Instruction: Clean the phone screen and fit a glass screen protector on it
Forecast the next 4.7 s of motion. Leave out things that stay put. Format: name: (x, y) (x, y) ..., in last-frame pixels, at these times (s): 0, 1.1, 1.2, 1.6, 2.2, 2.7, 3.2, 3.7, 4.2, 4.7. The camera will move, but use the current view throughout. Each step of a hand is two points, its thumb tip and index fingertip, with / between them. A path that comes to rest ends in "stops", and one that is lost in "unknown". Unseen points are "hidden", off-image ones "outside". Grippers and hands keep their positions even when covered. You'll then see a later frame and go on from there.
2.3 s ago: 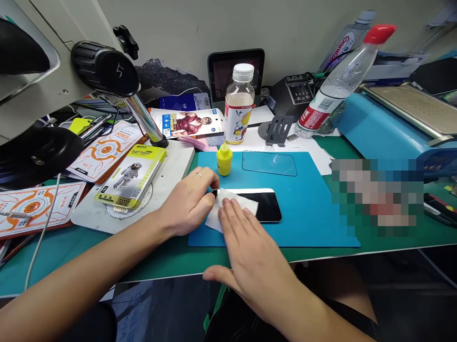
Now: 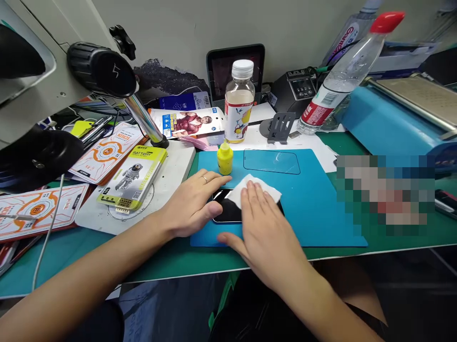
white cleaning wipe: (253, 195) (250, 196) (232, 195) (259, 210) (239, 194) (251, 216) (266, 198) (224, 210) (269, 218) (275, 219)
left hand: (222, 208)/(232, 180) (219, 208)/(233, 175) (219, 208)/(233, 176) (230, 205)/(236, 185) (222, 188)/(229, 180) (224, 191)/(230, 184) (236, 205)/(235, 179) (223, 186)/(231, 178) stops
right hand: (214, 237)/(241, 190) (205, 235)/(237, 189) (188, 241)/(222, 189) (224, 265)/(245, 208) (196, 242)/(226, 190) (224, 278)/(238, 213) (229, 242)/(254, 192) (189, 274)/(207, 205) (246, 273)/(260, 217) (256, 264)/(268, 211)

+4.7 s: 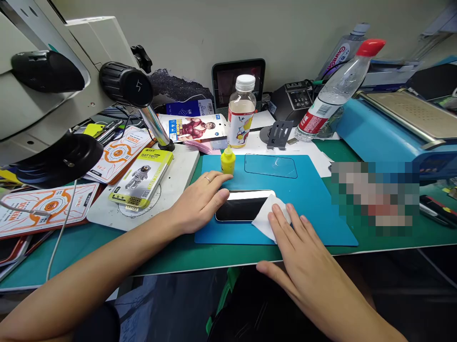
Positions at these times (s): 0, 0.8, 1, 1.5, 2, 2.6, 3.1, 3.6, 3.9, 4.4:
white cleaning wipe: (273, 219) (226, 201) (231, 219) (271, 221) (273, 210) (270, 213) (259, 201) (224, 209) (245, 222) (268, 211)
right hand: (255, 260)/(266, 211) (187, 249)/(212, 195) (204, 277)/(221, 214) (255, 265)/(264, 218) (254, 243)/(267, 203) (248, 245)/(261, 206) (231, 239)/(250, 199) (189, 258)/(210, 203) (223, 275)/(235, 220) (243, 247)/(260, 203)

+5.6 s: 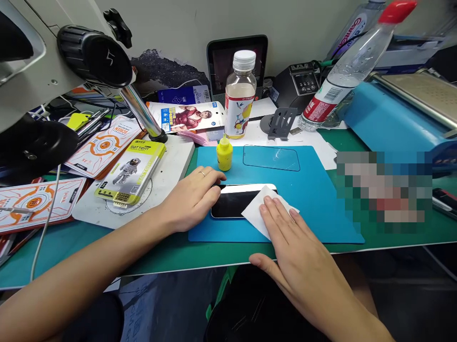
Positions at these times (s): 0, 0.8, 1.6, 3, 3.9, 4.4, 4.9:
white cleaning wipe: (268, 211) (228, 191) (264, 210) (269, 201) (245, 217) (246, 227) (251, 228)
left hand: (218, 184)/(226, 184) (210, 174)/(220, 176) (211, 177)/(222, 182) (222, 186)/(227, 186) stops
right hand: (250, 253)/(261, 206) (185, 227)/(215, 182) (243, 256)/(257, 206) (255, 234)/(266, 196) (240, 239)/(232, 225) (266, 231)/(259, 223) (256, 219)/(255, 220)

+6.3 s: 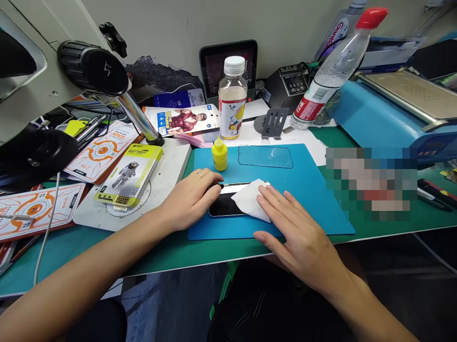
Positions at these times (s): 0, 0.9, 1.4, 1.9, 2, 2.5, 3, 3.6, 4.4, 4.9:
white cleaning wipe: (253, 200) (263, 205) (247, 192) (221, 199) (219, 203) (239, 215) (270, 215) (227, 206) (251, 187) (220, 201)
left hand: (220, 185)/(223, 186) (228, 214)/(225, 185) (219, 188)/(223, 174) (207, 178)/(219, 174) (207, 178)/(219, 174) (217, 194)/(223, 184) (229, 220)/(229, 187) (214, 193)/(227, 178) (213, 189)/(227, 180) (209, 181)/(224, 174)
right hand: (252, 231)/(253, 197) (243, 252)/(257, 202) (214, 226)/(240, 184) (183, 247)/(206, 191) (184, 253)/(205, 196) (221, 268)/(231, 211) (253, 261)/(263, 211) (191, 264)/(213, 202) (222, 217)/(244, 179) (183, 249)/(206, 194)

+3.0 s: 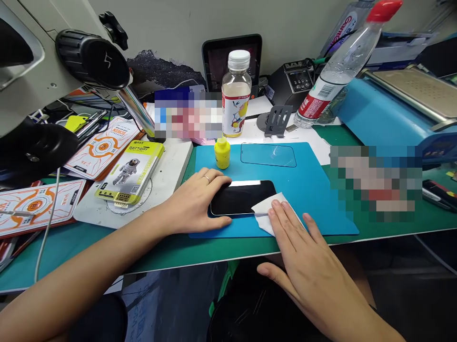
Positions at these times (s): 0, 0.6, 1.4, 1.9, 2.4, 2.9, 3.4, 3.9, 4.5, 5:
white cleaning wipe: (273, 215) (230, 205) (254, 186) (223, 200) (255, 202) (262, 192) (229, 193) (266, 199) (266, 215) (334, 172)
left hand: (231, 219)/(232, 185) (217, 191)/(230, 177) (215, 187)/(230, 178) (212, 179)/(227, 172) (214, 182)/(226, 179) (216, 182)/(227, 181) (216, 181)/(227, 175) (220, 184)/(228, 180) stops
right hand: (256, 260)/(266, 210) (193, 263)/(215, 201) (225, 216)/(247, 178) (185, 247)/(208, 192) (237, 251)/(248, 201) (233, 224)/(255, 184) (187, 236)/(212, 186) (248, 245)/(256, 198) (275, 235)/(257, 220) (329, 185)/(318, 174)

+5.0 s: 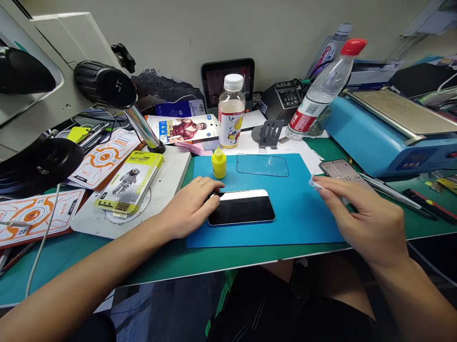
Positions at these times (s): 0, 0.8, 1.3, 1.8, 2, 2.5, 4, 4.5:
white cleaning wipe: (318, 183) (293, 194) stops
black-edged glass screen protector: (262, 165) (261, 165) (261, 165) (261, 165) (261, 164) (263, 161) (276, 155) (278, 175)
left hand: (219, 194)/(225, 192) (218, 192)/(224, 190) (217, 192)/(224, 190) (218, 192)/(224, 190) (218, 192)/(223, 190) (222, 193)/(224, 189) (222, 193)/(224, 190) (233, 219)/(225, 176)
right hand: (317, 194)/(306, 184) (247, 170)/(242, 151) (245, 172)/(238, 151) (244, 174)/(235, 151) (243, 170)/(233, 147) (244, 167)/(233, 148) (252, 164)/(248, 150) (288, 190)/(299, 124)

